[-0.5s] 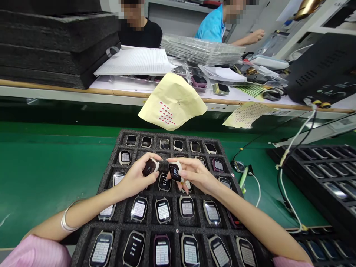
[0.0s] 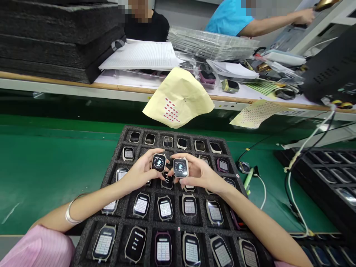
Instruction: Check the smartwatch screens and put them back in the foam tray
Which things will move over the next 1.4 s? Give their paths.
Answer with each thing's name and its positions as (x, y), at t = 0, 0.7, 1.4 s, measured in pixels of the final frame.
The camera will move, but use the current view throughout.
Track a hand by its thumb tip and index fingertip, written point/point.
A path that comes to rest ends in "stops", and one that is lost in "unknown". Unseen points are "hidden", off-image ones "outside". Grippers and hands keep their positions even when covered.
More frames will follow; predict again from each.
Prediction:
smartwatch with silver case: (159, 162) (158, 162) (151, 155)
smartwatch with silver case: (180, 168) (180, 164) (174, 151)
left hand: (163, 172)/(165, 150) (161, 171)/(165, 152) (156, 163)/(156, 145)
right hand: (181, 181)/(172, 157) (183, 172)/(173, 154) (170, 161)/(167, 142)

